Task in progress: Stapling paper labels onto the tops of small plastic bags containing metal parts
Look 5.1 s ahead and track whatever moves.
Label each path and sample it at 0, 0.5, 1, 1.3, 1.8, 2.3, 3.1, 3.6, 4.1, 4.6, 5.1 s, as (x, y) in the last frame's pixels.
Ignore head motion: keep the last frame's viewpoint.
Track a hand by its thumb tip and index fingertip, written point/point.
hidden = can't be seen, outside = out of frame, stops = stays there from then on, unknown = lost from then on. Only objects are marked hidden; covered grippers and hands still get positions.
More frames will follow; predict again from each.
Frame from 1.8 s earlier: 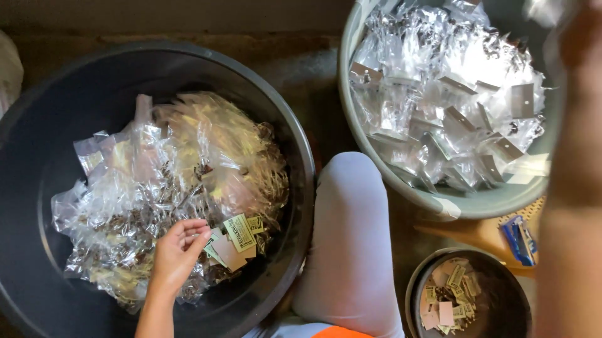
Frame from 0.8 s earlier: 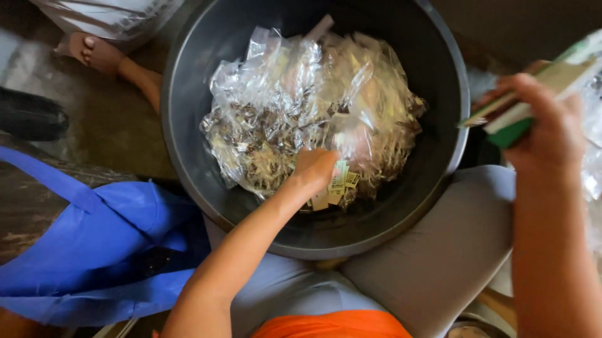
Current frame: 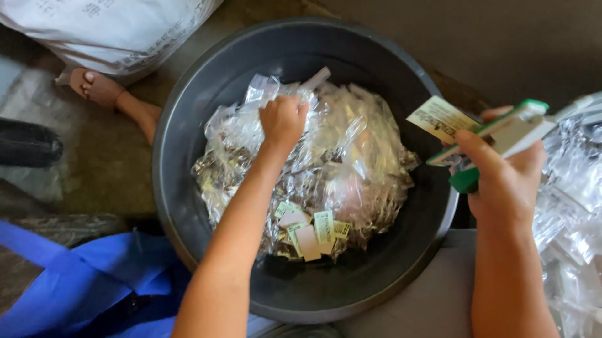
green and white stapler: (494, 143) (481, 143) (455, 155) (476, 212) (514, 184) (420, 159) (505, 143) (431, 151) (453, 150) (509, 210) (487, 190)
printed paper label: (442, 120) (421, 127) (355, 136) (378, 233) (353, 209) (370, 200) (445, 121) (372, 150) (365, 147) (398, 210) (365, 200)
small clear bag of metal parts: (293, 101) (298, 94) (380, 159) (379, 254) (356, 239) (375, 223) (421, 147) (374, 172) (355, 185) (384, 243) (359, 228)
small clear bag of metal parts: hidden hidden hidden hidden hidden hidden (249, 105) (290, 82) (371, 143) (387, 238) (361, 225)
left hand: (307, 106)/(301, 106) (290, 107)/(283, 110) (365, 224)/(331, 193) (369, 250)/(394, 263) (355, 216)/(349, 198) (383, 209)/(377, 206) (261, 117)/(255, 119) (287, 89)/(278, 99) (345, 254)/(320, 225) (362, 244)/(389, 246) (361, 205)/(347, 194)
right hand: (467, 141)/(489, 121) (443, 148)/(466, 129) (405, 165)/(431, 150) (412, 224)/(439, 201) (541, 170)/(532, 143) (428, 122)/(420, 146) (474, 141)/(496, 126) (394, 155)/(413, 148) (393, 154)/(422, 147) (430, 219)/(460, 209) (445, 170)/(455, 151)

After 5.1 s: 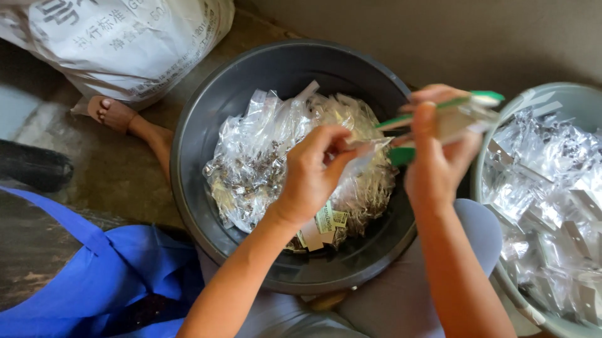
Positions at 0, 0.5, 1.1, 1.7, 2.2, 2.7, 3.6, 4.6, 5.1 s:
green and white stapler: (445, 121) (422, 120) (427, 126) (423, 138) (402, 150) (411, 133) (440, 147) (463, 122) (407, 110)
printed paper label: (365, 145) (363, 147) (380, 125) (371, 131) (353, 144) (355, 132) (372, 146) (355, 152) (358, 151)
small clear bag of metal parts: (362, 167) (355, 172) (362, 139) (361, 149) (345, 162) (343, 153) (367, 173) (356, 181) (363, 180)
small clear bag of metal parts: (364, 164) (356, 169) (360, 136) (362, 146) (347, 160) (345, 150) (369, 170) (358, 178) (365, 177)
small clear bag of metal parts: hidden hidden (234, 129) (299, 103) (353, 109) (368, 119) (377, 144) (358, 175) (364, 174)
left hand: (362, 151)/(352, 140) (358, 148)/(348, 142) (234, 128)/(228, 133) (296, 90)/(294, 97) (352, 95)/(342, 97) (375, 167)/(353, 126) (395, 170)/(392, 120) (363, 159)/(360, 151) (362, 162)/(353, 153)
right hand: (416, 110)/(422, 101) (389, 115)/(397, 113) (404, 134)/(409, 124) (390, 148)/(400, 138) (371, 158)/(386, 149) (382, 148)/(394, 133) (396, 164)/(415, 145) (446, 103)/(449, 102) (391, 87)/(393, 115)

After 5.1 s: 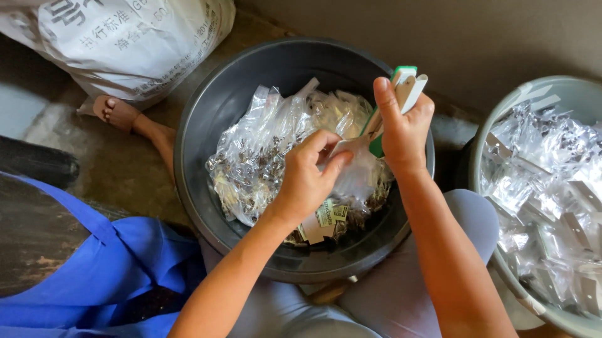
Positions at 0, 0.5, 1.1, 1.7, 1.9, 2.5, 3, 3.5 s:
green and white stapler: (397, 103) (407, 111) (414, 111) (412, 123) (411, 123) (403, 142) (383, 151) (400, 160)
printed paper label: (350, 145) (351, 143) (347, 144) (364, 149) (367, 148) (355, 130) (341, 146) (356, 156)
small clear bag of metal parts: (356, 173) (353, 171) (347, 173) (366, 177) (368, 178) (346, 154) (341, 164) (353, 171)
small clear bag of metal parts: (357, 170) (355, 169) (349, 170) (367, 174) (370, 176) (348, 152) (343, 162) (355, 169)
small clear bag of metal parts: (356, 167) (354, 167) (349, 168) (367, 173) (369, 174) (347, 150) (342, 160) (355, 167)
left hand: (354, 155)/(345, 147) (350, 151)/(343, 149) (344, 147)/(336, 141) (370, 153)/(356, 144) (367, 155)/(350, 144) (368, 170)/(323, 118) (330, 155)/(326, 142) (359, 166)/(360, 124)
right hand: (379, 80)/(383, 109) (415, 80)/(407, 101) (411, 88)/(413, 98) (421, 98)/(402, 111) (425, 97)/(409, 109) (366, 150)/(383, 143) (362, 155)/(375, 149) (376, 161)/(385, 152)

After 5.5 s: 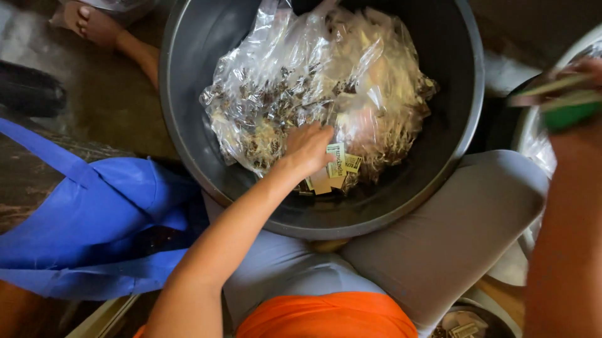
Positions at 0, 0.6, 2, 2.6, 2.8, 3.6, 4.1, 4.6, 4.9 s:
green and white stapler: (562, 100) (426, 78) (472, 47) (472, 83) (476, 85) (425, 52) (472, 65) (471, 61) (450, 69)
printed paper label: (335, 160) (376, 91) (364, 39) (373, 96) (385, 76) (372, 95) (413, 56) (408, 55) (392, 66)
small clear bag of metal parts: hidden hidden (394, 36) (373, 124) (364, 112) (379, 117) (387, 80) (393, 85) (379, 98)
small clear bag of metal parts: hidden hidden hidden hidden hidden hidden hidden (281, 31) (325, 15)
left hand: (331, 159)/(328, 145) (337, 45)/(341, 41) (365, 92)/(336, 62) (377, 110)/(400, 94) (384, 127)/(396, 98) (381, 106)/(372, 91) (279, 14)/(278, 14) (271, 46)/(268, 43) (305, 30)/(302, 27)
right hand: (571, 54)/(567, 59) (393, 103)/(412, 77) (404, 68)/(434, 44) (412, 113)/(438, 82) (416, 107)/(439, 87) (420, 20)/(419, 43) (441, 75)/(448, 61) (437, 70)/(448, 60) (409, 80)/(426, 67)

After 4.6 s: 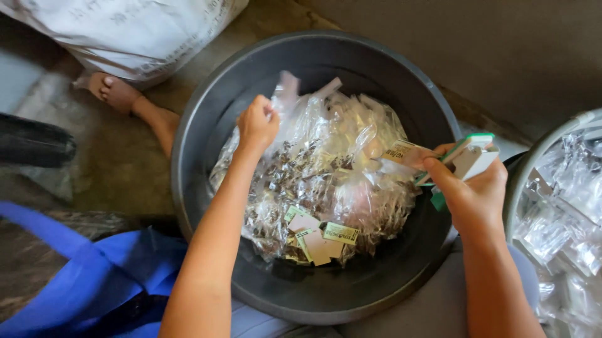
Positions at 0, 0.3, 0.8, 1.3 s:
green and white stapler: (466, 160) (447, 171) (421, 193) (479, 211)
printed paper label: (406, 155) (391, 166) (360, 188) (383, 211)
small clear bag of metal parts: (390, 172) (379, 189) (359, 217) (370, 243)
small clear bag of metal parts: (282, 101) (327, 108) (336, 159) (372, 220)
left hand: (272, 114)/(269, 112) (307, 120)/(304, 116) (337, 173)/(331, 171) (386, 237)/(381, 212)
right hand: (433, 164)/(444, 155) (407, 175)/(424, 167) (385, 193)/(408, 190) (421, 215)/(455, 206)

